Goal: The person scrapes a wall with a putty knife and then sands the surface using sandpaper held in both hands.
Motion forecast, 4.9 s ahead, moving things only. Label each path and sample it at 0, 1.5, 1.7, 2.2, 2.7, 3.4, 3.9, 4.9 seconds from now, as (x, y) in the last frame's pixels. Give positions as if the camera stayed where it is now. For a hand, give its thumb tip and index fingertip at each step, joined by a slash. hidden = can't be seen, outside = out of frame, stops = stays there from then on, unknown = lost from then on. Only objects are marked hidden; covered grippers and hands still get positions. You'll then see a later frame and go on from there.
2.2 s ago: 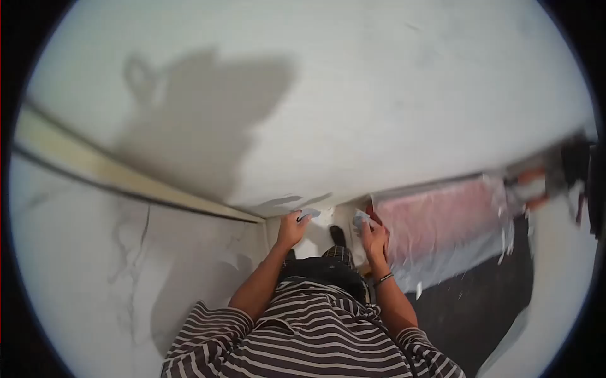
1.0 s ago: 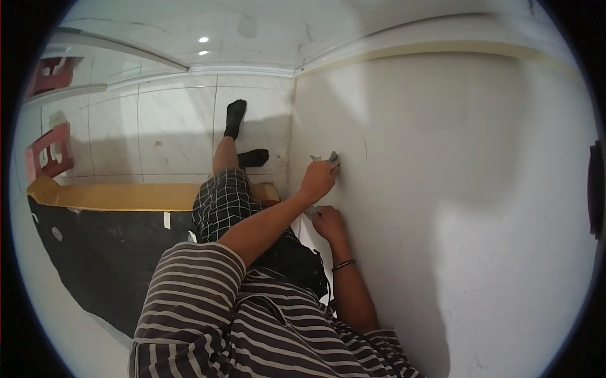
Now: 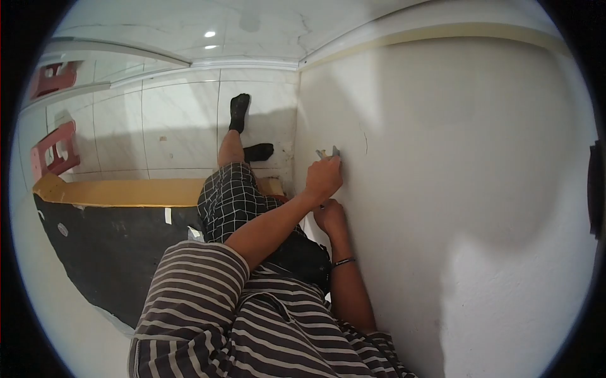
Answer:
yellow and gray sandpaper: (329, 153) hidden hidden (328, 154) (330, 154) (323, 145) (330, 153) (332, 125)
left hand: (338, 165)/(335, 164) (333, 167)/(329, 168) (328, 166)/(326, 166) (335, 166)/(335, 167) (333, 170)/(333, 167) (332, 155)/(330, 156) (337, 163)/(336, 166) (339, 132)/(338, 115)

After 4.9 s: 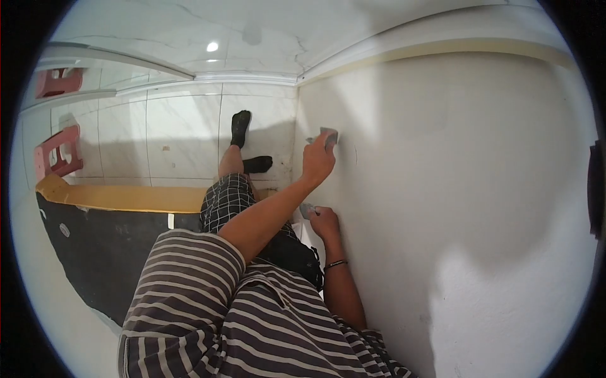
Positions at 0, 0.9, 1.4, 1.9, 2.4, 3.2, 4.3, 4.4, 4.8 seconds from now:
yellow and gray sandpaper: (326, 138) (348, 159) (346, 166) (345, 155) (342, 144) (350, 164) (345, 160) (349, 171) (345, 159)
folded gray sandpaper: (308, 211) (308, 211) (308, 211) (308, 210) (310, 195) (314, 185) stops
left hand: (333, 145)/(331, 129) (358, 168)/(353, 154) (358, 176)/(357, 183) (356, 167)/(347, 152) (353, 148)/(350, 168) (360, 171)/(351, 158) (355, 172)/(354, 180) (358, 179)/(352, 167) (357, 165)/(349, 151)
right hand: (308, 210)/(314, 216) (308, 209)/(314, 212) (306, 210)/(314, 215) (305, 209)/(309, 210) (312, 200)/(316, 198) (314, 193)/(319, 188) stops

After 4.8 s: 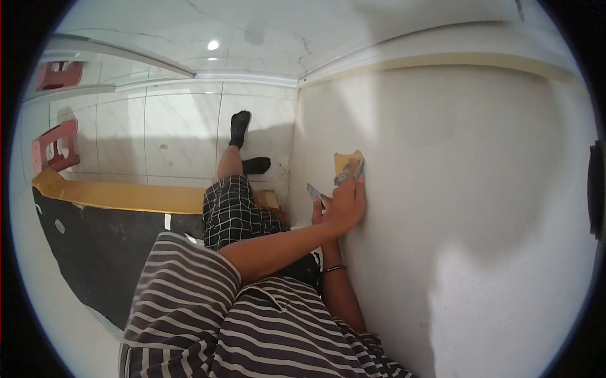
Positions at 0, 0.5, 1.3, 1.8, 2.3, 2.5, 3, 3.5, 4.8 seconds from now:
yellow and gray sandpaper: (347, 166) (350, 141) outside outside hidden hidden hidden outside (410, 109)
folded gray sandpaper: (314, 193) (304, 190) (161, 168) (163, 78) (147, 76) (137, 72) (369, 107) (409, 113) (293, 243)
left hand: (359, 173)/(352, 158) (360, 144)/(355, 160) outside outside unknown
right hand: (316, 201)/(320, 196) (310, 198)/(305, 199) (180, 167)/(155, 159) (182, 67)/(163, 64) (161, 74)/(150, 69) (153, 66)/(141, 68) (379, 106)/(400, 103) (413, 109)/(419, 100) (297, 245)/(306, 240)

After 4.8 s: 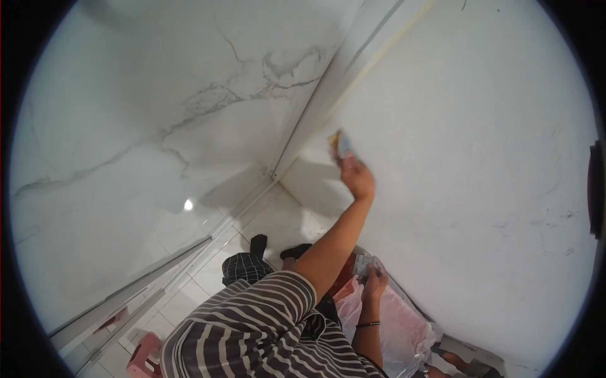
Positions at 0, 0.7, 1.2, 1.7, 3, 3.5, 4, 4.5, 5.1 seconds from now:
yellow and gray sandpaper: (340, 146) (305, 184) (277, 185) (262, 217) (247, 236) (258, 230) (336, 251) (353, 302) outside
folded gray sandpaper: (366, 266) (376, 127) (341, 137) (339, 135) (343, 163) (320, 243) (369, 289) (320, 349) outside
left hand: (349, 155)/(347, 151) (308, 193)/(303, 184) (279, 196)/(276, 184) (263, 227)/(267, 226) (243, 242)/(249, 247) (254, 239)/(251, 250) (332, 254)/(330, 249) (357, 302)/(353, 299) outside
right hand: (369, 265)/(371, 258) (379, 148)/(368, 125) (347, 145)/(344, 127) (345, 147)/(346, 136) (345, 173)/(346, 158) (324, 251)/(321, 247) (368, 296)/(368, 289) (319, 349)/(321, 350) outside

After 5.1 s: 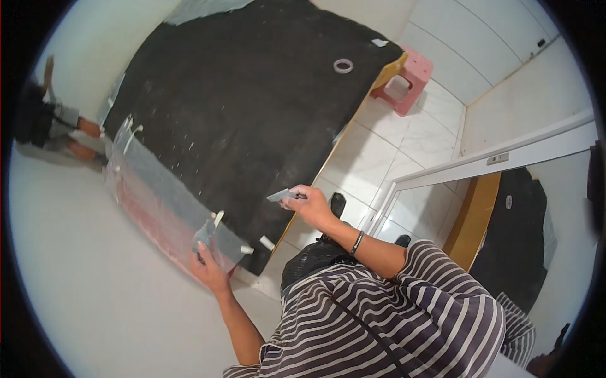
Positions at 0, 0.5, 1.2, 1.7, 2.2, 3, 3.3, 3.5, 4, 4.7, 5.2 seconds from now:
yellow and gray sandpaper: (205, 234) (320, 115) (388, 40) (424, 29) (475, 49) hidden hidden hidden hidden hidden hidden
folded gray sandpaper: (282, 196) (379, 97) (443, 69) (488, 87) (533, 106) (560, 137) (560, 114) (569, 105) hidden hidden hidden
left hand: (198, 244)/(202, 235) (326, 118)/(321, 114) (389, 40)/(387, 39) (427, 30)/(425, 32) (477, 49)/(475, 50) unknown
right hand: (285, 200)/(284, 199) (381, 100)/(379, 102) (444, 70)/(441, 72) (488, 87)/(486, 88) (533, 104)/(532, 108) (558, 133)/(562, 139) (557, 111)/(562, 115) (565, 105)/(571, 104) unknown

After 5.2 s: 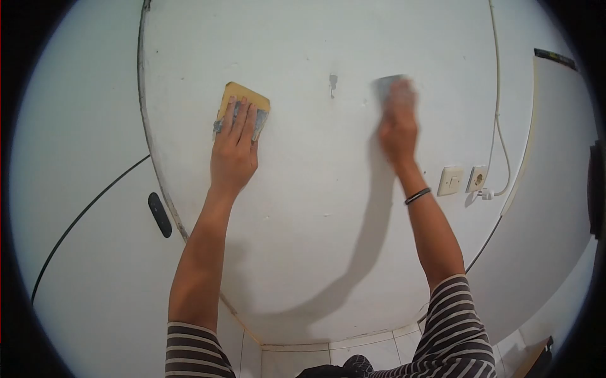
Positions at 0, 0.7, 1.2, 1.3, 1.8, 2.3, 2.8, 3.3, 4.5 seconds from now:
yellow and gray sandpaper: (241, 112) (235, 117) (235, 117) (235, 117) (235, 118) (347, 111) (294, 56) (286, 28) (300, 53)
folded gray sandpaper: (391, 91) (357, 60) (367, 54) (310, 118) (326, 111) (402, 54) stops
left hand: (251, 136)/(254, 106) (243, 141)/(246, 112) (241, 139)/(246, 114) (241, 139)/(246, 113) (240, 139)/(245, 113) (338, 133)/(358, 113) (288, 80)/(299, 52) (290, 52)/(300, 25) (289, 69)/(309, 43)
right hand: (389, 112)/(388, 85) (373, 80)/(359, 55) (375, 76)/(363, 50) (336, 127)/(309, 114) (352, 116)/(327, 102) (405, 71)/(402, 50) stops

